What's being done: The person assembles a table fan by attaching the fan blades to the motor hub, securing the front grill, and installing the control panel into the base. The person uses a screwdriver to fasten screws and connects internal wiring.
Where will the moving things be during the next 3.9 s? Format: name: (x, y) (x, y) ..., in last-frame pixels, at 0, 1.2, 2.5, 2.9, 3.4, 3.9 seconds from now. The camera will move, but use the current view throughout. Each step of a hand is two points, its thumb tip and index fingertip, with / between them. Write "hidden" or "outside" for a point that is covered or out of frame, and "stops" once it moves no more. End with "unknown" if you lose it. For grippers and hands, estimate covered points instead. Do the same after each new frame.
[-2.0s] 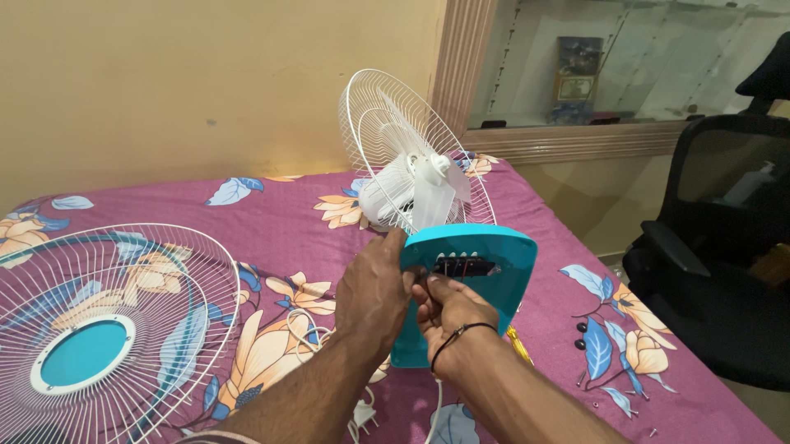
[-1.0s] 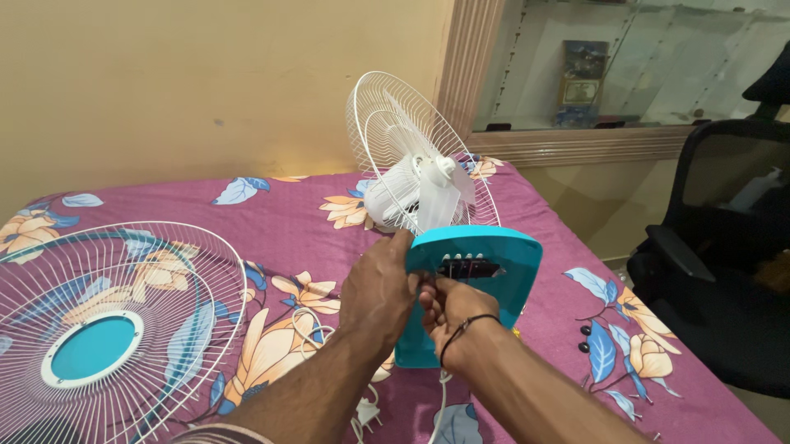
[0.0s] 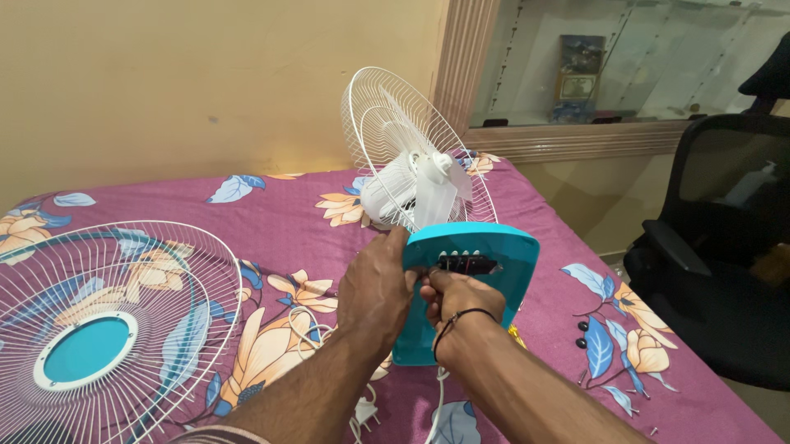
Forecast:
small metal screw: hidden (433, 274) hidden hidden (483, 413) (500, 387)
left hand: (414, 270)/(403, 248) (416, 274)/(406, 250) (401, 389)/(386, 358) outside/(429, 435) outside/(409, 423) (443, 333)/(416, 278)
right hand: (433, 273)/(432, 275) (435, 274)/(435, 277) (532, 366)/(525, 360) (526, 409)/(522, 398) (489, 423)/(485, 408) (506, 383)/(503, 384)

